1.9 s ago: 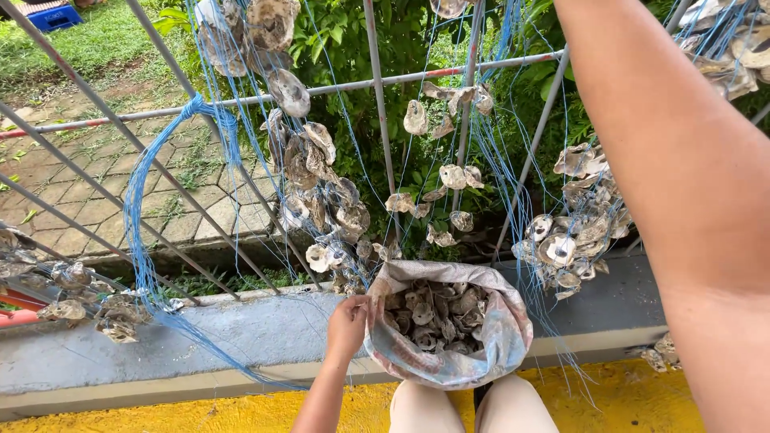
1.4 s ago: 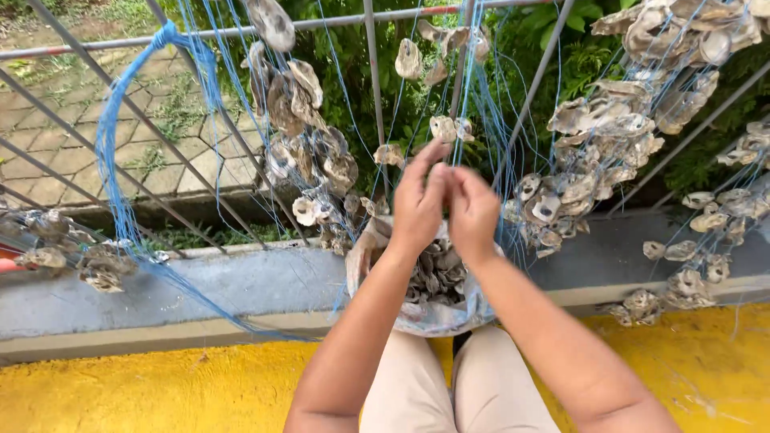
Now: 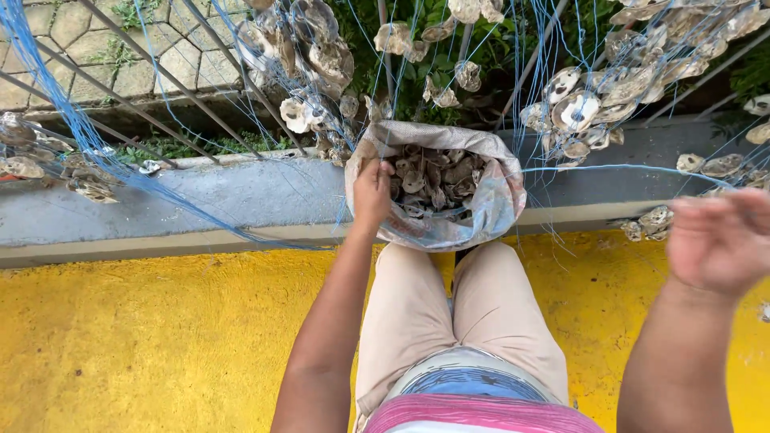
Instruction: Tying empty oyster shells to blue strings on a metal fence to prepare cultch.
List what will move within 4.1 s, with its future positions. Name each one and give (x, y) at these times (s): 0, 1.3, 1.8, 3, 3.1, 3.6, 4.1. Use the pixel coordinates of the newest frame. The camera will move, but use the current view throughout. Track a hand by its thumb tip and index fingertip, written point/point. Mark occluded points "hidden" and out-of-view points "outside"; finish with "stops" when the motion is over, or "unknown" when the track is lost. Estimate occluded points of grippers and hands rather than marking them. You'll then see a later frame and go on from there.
blue string: (577, 167) (511, 196) (489, 201) (526, 200) (527, 199) (531, 193) (500, 196)
small white oyster shell: hidden (436, 155) (432, 168) (450, 165) (438, 173) hidden hidden
left hand: (384, 163)/(388, 170) (426, 174)/(429, 168) (418, 179)/(424, 176) (444, 164)/(449, 162) (440, 168)/(441, 167) (451, 162)/(454, 158) (440, 185)/(448, 177)
right hand: (755, 213)/(745, 206) (548, 197)/(543, 189) (507, 205)/(506, 197) (543, 211)/(544, 204) (542, 212)/(543, 206) (545, 214)/(545, 207) (511, 199)/(511, 192)

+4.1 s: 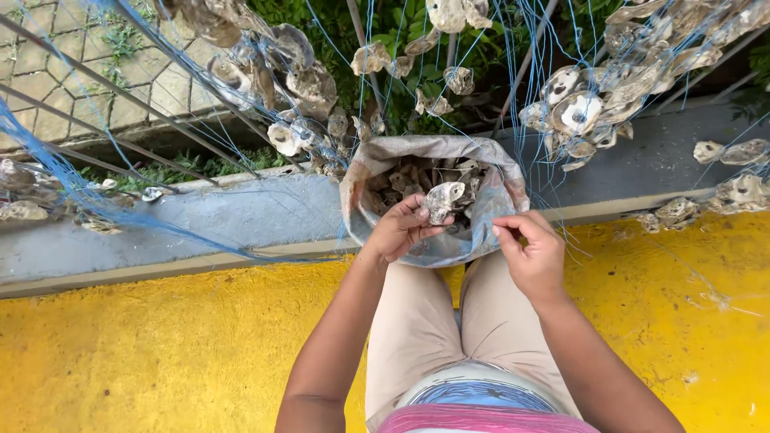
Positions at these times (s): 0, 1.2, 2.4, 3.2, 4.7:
blue string: (487, 225) (495, 240) (472, 242) (463, 226) (426, 241)
large grey oyster shell: (443, 201) (409, 198) hidden hidden hidden
pale pierced oyster shell: hidden hidden hidden (406, 200) (431, 257)
left hand: (427, 209)/(436, 201) (403, 196)/(404, 193) (351, 192)/(353, 185) (413, 204)/(409, 186) (444, 253)/(445, 245)
right hand: (499, 228)/(498, 221) (509, 246)/(508, 239) (487, 248)/(486, 241) (479, 232)/(479, 225) (442, 260)/(439, 249)

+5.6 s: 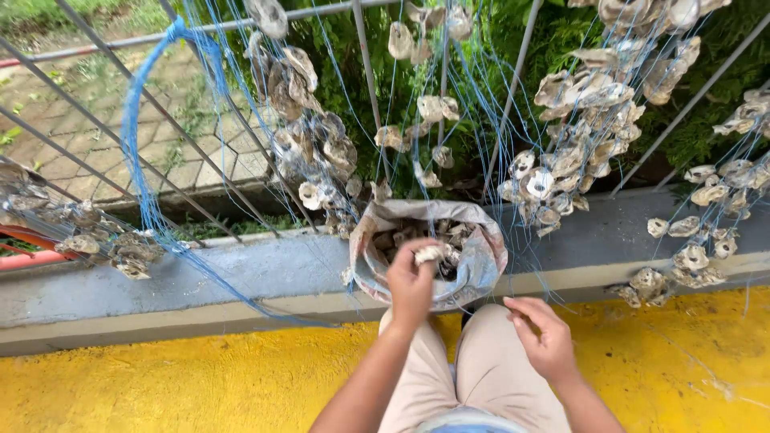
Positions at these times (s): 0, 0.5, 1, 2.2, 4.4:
blue string: (431, 229) (455, 195) (466, 203) outside outside
pale pierced oyster shell: (430, 254) (448, 239) (462, 146) outside outside
left hand: (430, 257)/(433, 245) (449, 241)/(456, 225) (463, 149)/(479, 129) outside outside
right hand: (508, 326)/(503, 306) (467, 331)/(460, 323) (473, 273)/(464, 266) (477, 11)/(470, 7) outside

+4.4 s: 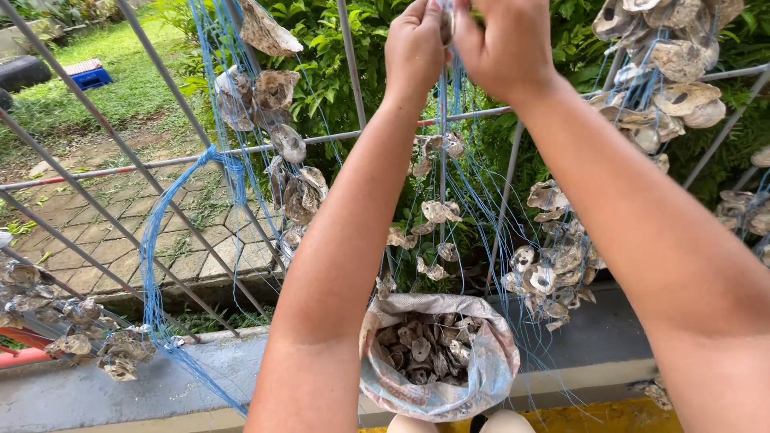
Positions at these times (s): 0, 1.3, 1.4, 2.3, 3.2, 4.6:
blue string: (456, 78) (443, 157) (440, 157) (399, 233) (456, 370) (468, 349)
pale pierced oyster shell: (445, 22) hidden hidden (405, 65) hidden hidden
left hand: outside/(454, 11) (429, 27)/(443, 42) (428, 27)/(444, 39) (395, 274)/(403, 279) (450, 371)/(450, 359) (412, 317)/(414, 318)
right hand: (473, 29)/(470, 24) (461, 269)/(451, 243) (460, 278)/(447, 252) (460, 326)/(456, 320) (475, 375)/(471, 371) (497, 357)/(493, 354)

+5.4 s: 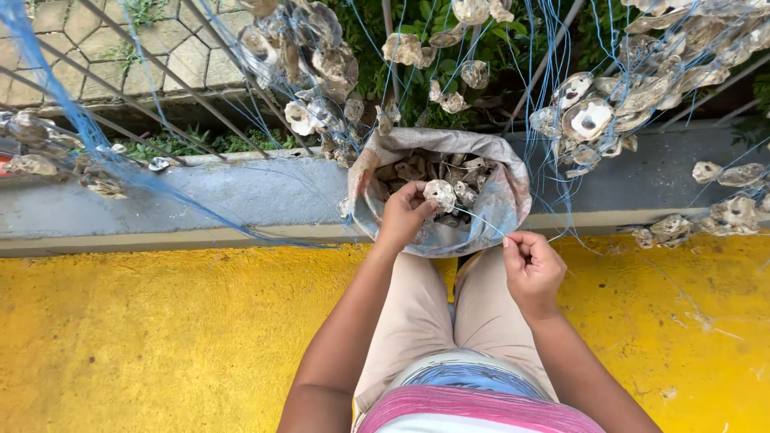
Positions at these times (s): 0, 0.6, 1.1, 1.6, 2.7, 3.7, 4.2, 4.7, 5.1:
blue string: (481, 220) (481, 218) (449, 202) (477, 225) (563, 262) (497, 249) (505, 157) (522, 81) (508, 111)
round cream oyster shell: (439, 195) (443, 197) (449, 239) (468, 236) (439, 212) (474, 220) (497, 225) (513, 154) (537, 2)
left hand: (436, 203)/(436, 192) (440, 203)/(430, 188) (458, 227)/(457, 221) (469, 244)/(463, 230) (433, 214)/(433, 198) (491, 257)/(510, 239) (487, 230)/(504, 220) (505, 153)/(519, 146) (518, 5)/outside
right hand: (508, 239)/(513, 238) (500, 234)/(506, 232) (471, 217)/(473, 204) (512, 194)/(504, 207) outside (492, 267)/(495, 242) (490, 280)/(491, 273) (494, 195)/(486, 179) (511, 199)/(502, 185)

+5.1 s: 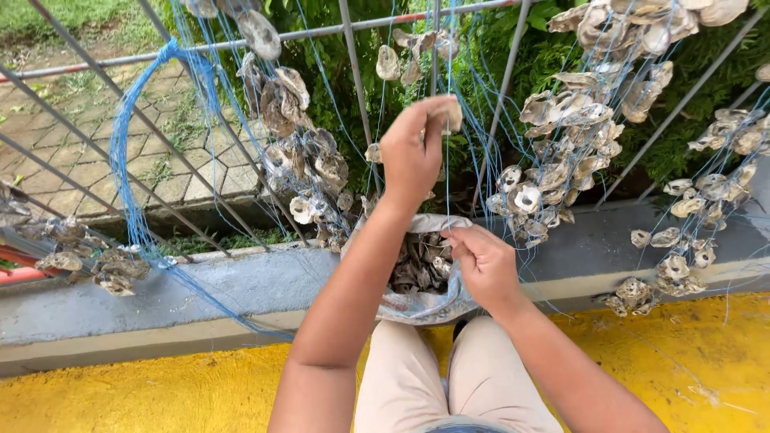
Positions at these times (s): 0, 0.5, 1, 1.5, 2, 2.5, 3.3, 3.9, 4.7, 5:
blue string: (448, 180) (482, 155) (479, 11) (455, 33) (377, 66) (438, 56) (438, 186) (443, 122) (471, 112) (459, 156)
round cream oyster shell: (448, 115) (447, 83) (445, 80) (450, 80) (446, 82) (436, 82) (438, 90) (448, 86) (463, 90) (464, 92)
left hand: (438, 118)/(446, 104) (441, 79)/(451, 55) (445, 65)/(450, 58) (451, 60)/(446, 42) (437, 62)/(441, 48) (433, 65)/(432, 45) (429, 67)/(431, 56) (442, 69)/(442, 55) (454, 65)/(458, 64) (459, 65)/(465, 63)
right hand: (460, 242)/(452, 232) (507, 208)/(498, 206) (519, 41)/(510, 28) (467, 1)/outside (459, 40)/(469, 25) (446, 85)/(451, 82) (454, 295)/(430, 287) (444, 144)/(438, 135) (479, 138)/(472, 141) (464, 128)/(458, 141)

